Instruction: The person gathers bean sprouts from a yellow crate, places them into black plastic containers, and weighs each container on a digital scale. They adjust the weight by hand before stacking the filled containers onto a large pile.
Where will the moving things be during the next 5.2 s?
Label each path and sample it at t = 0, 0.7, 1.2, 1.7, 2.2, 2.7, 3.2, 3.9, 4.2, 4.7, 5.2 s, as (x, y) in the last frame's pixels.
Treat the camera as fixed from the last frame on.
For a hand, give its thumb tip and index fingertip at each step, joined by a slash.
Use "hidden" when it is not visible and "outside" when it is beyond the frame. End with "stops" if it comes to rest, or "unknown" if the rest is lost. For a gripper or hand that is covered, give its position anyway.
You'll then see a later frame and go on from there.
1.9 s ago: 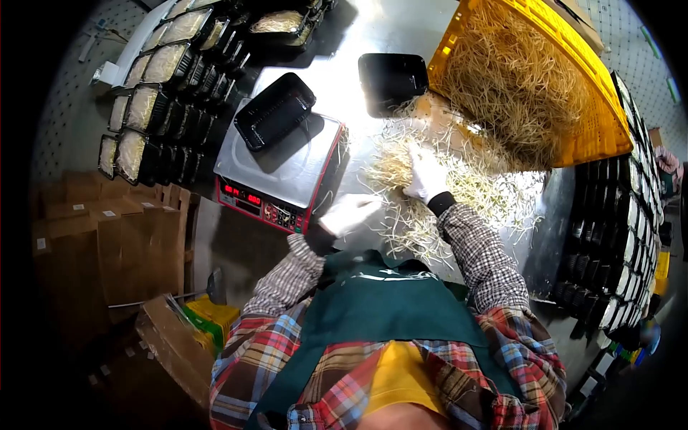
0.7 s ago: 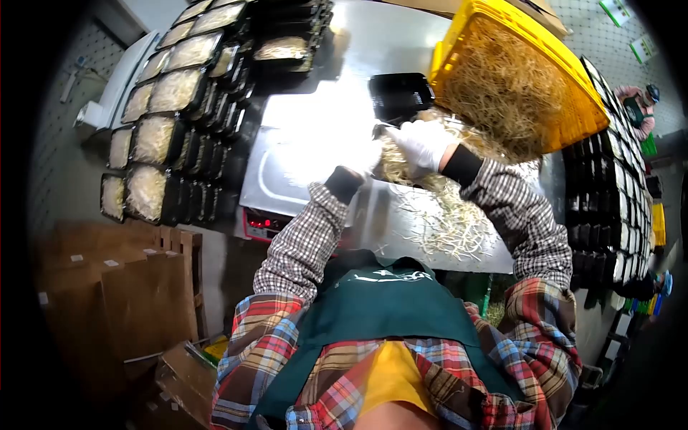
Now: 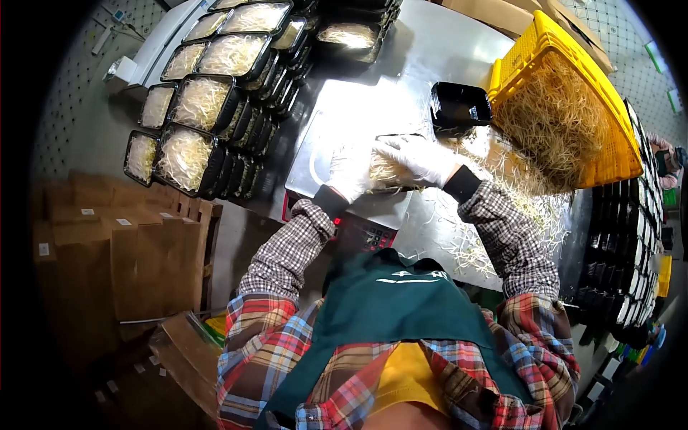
handful of bean sprouts: (387, 166) (395, 165) (401, 164) (388, 163) (399, 163) (402, 163) (386, 166) (401, 164) (397, 166) (390, 168) (372, 172)
left hand: (383, 180)/(371, 135) (372, 145)/(360, 126) (400, 173)/(395, 145) (340, 141)/(346, 125) (401, 180)/(399, 140) (399, 179)/(402, 143) (358, 175)/(335, 125) (406, 177)/(397, 145) (387, 170)/(386, 145) (390, 187)/(386, 145) (345, 186)/(331, 140)
right hand: (398, 178)/(374, 144) (374, 163)/(368, 134) (432, 155)/(430, 156) (483, 137)/(473, 125) (423, 169)/(418, 141) (480, 138)/(472, 137) (436, 169)/(430, 123) (460, 154)/(463, 132) (391, 171)/(397, 144) (459, 173)/(459, 171) (393, 162)/(390, 152)

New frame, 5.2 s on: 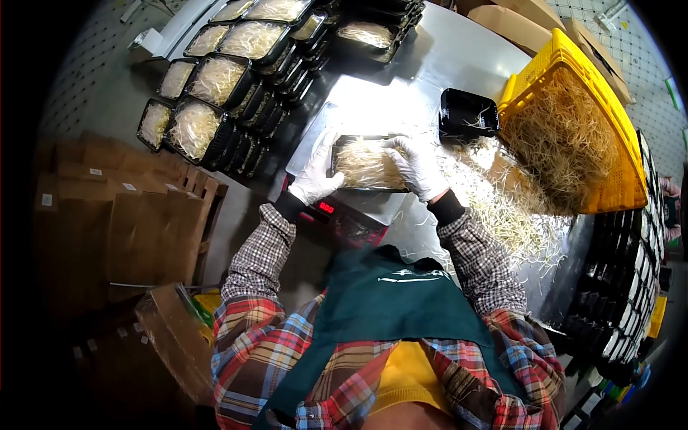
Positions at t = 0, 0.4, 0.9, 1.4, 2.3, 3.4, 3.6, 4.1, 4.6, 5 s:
handful of bean sprouts: (369, 163) (375, 164) (381, 165) (381, 152) (373, 152) stops
left hand: (342, 175)/(334, 129) (370, 163)/(371, 138) (377, 173)/(373, 137) (376, 166)/(370, 126) (377, 175)/(382, 132) (322, 183)/(289, 149) (344, 173)/(312, 130) (293, 186)/(286, 162) (278, 160)/(273, 144) (368, 136)/(376, 123)
right hand: (390, 156)/(388, 146) (377, 162)/(373, 147) (395, 182)/(395, 144) (374, 208)/(371, 191) (382, 169)/(388, 148) (419, 115)/(419, 113) (424, 115)/(421, 109) (412, 130)/(412, 126) (435, 91)/(434, 86) (464, 153)/(457, 136)

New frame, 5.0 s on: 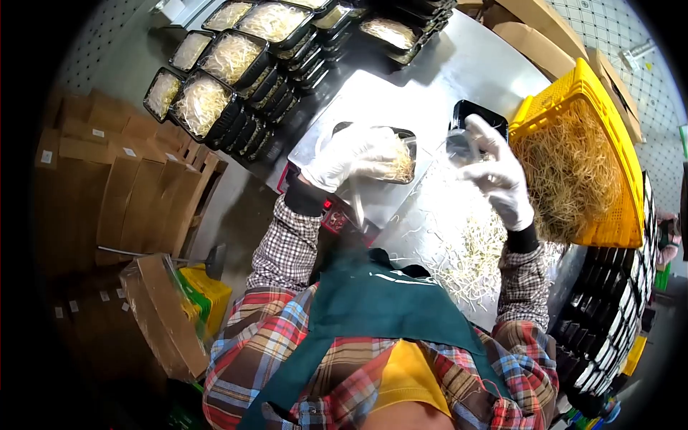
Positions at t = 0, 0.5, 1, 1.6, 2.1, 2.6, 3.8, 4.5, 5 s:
black plastic container: (375, 153) (375, 153) (375, 152) (374, 163) (370, 161) (370, 155) (400, 26) stops
black plastic container: (479, 124) (479, 124) (479, 124) (479, 124) (479, 124) (479, 124) (479, 124) (479, 125) (462, 120)
handful of bean sprouts: (387, 158) (387, 158) (375, 152) (374, 163) (370, 161) (353, 155) (400, 24) stops
left hand: (378, 140)/(388, 127) (353, 169)/(359, 156) (346, 119)/(345, 118) (343, 152)/(341, 157) (332, 171)/(341, 179) (364, 180)/(362, 186) (373, 49)/(376, 53) (476, 149)/(485, 138) (473, 147)/(490, 139)
right hand: (472, 172)/(468, 155) (424, 165)/(421, 154) (406, 129)/(408, 126) (409, 157)/(416, 151) (405, 163)/(415, 151) (353, 127)/(362, 115) (422, 181)/(432, 167) (473, 261)/(482, 248) (571, 257)/(585, 252)

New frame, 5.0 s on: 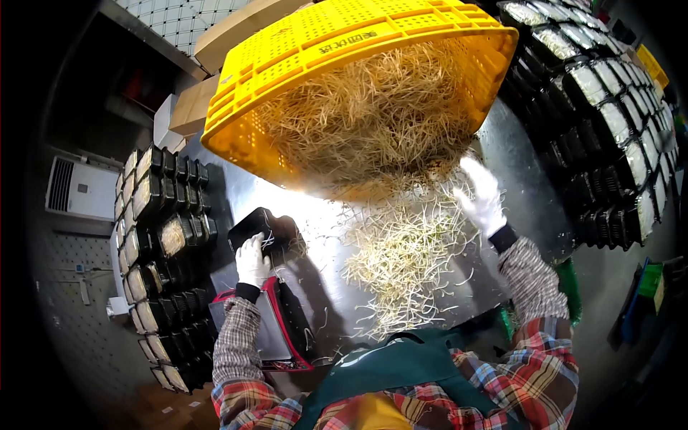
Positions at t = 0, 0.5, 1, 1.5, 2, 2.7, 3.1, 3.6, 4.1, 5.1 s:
large bunch of bean sprouts: hidden hidden hidden (324, 109) (322, 142) (361, 255) (356, 240) (347, 266) (358, 280) (333, 289)
left hand: (266, 253)/(265, 233) (276, 86)/(264, 69) (270, 86)/(256, 72) (280, 99)/(261, 84) (310, 169)/(279, 130) (367, 294)/(341, 253) (346, 260)/(333, 231) (353, 288)/(331, 257) (344, 305)/(336, 288) (333, 304)/(312, 283)
right hand: (455, 188)/(461, 163) (329, 77)/(328, 54) (327, 70)/(327, 57) (345, 66)/(342, 59) (364, 119)/(334, 102) (397, 279)/(370, 239) (389, 235)/(354, 212) (369, 283)/(339, 241) (391, 267)/(366, 256) (365, 288)/(328, 264)

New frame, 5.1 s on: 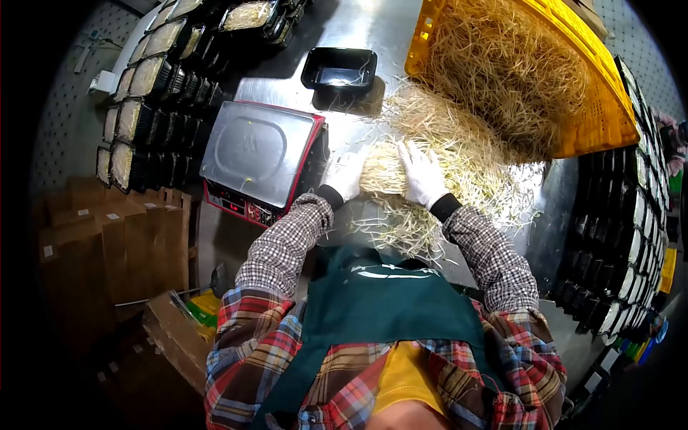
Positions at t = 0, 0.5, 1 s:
large bunch of bean sprouts: (383, 170) (418, 180) (379, 170)
left hand: (368, 183)/(365, 149) (384, 183)/(387, 174) (376, 146)/(374, 118)
right hand: (410, 191)/(402, 144) (464, 176)/(458, 167) (413, 177)/(405, 148)

